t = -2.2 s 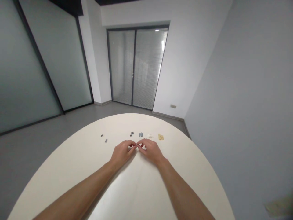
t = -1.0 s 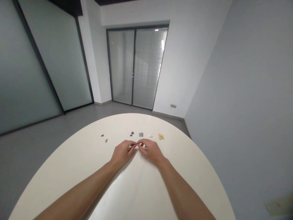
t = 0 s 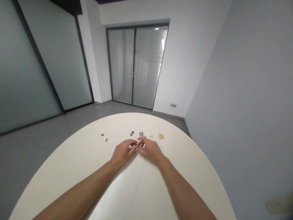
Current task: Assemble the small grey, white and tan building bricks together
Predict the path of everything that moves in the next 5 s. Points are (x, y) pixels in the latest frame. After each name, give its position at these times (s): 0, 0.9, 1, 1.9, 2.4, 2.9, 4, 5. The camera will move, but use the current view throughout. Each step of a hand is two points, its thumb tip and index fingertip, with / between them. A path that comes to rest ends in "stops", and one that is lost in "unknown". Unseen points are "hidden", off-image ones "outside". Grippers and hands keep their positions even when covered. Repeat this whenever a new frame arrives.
small grey building brick piece: (137, 145) (137, 145) (137, 145) (137, 142) (137, 142) (138, 142) (138, 142) (143, 134)
right hand: (139, 148)/(137, 141) (139, 147)/(137, 141) (139, 148)/(137, 141) (139, 144)/(137, 143) (139, 143)/(138, 142) (139, 143)/(137, 142) (140, 144)/(138, 143) (145, 135)/(142, 134)

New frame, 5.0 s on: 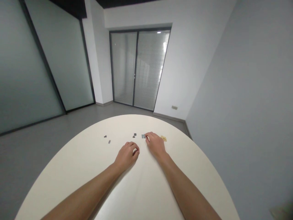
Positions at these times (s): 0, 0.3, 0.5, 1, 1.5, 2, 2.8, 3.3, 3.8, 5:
small grey rectangular brick: (109, 142) (109, 142) (109, 142) (109, 142) (109, 142) (109, 142) hidden hidden (134, 149) (141, 146)
left hand: (137, 151)/(140, 152) (138, 151)/(139, 152) (137, 151)/(139, 152) (137, 151)/(139, 152) (137, 151)/(139, 152) (137, 150)/(139, 151) (119, 141)/(114, 139) (133, 152)/(135, 142) (133, 149)/(134, 148) (137, 147)/(138, 147)
right hand: (147, 138)/(145, 137) (145, 134)/(143, 134) (144, 134)/(143, 135) (144, 136)/(143, 137) (144, 137)/(142, 138) (142, 143)/(140, 141) (145, 150)/(141, 147) (144, 149)/(141, 147) (144, 149)/(141, 147) (142, 147)/(141, 146)

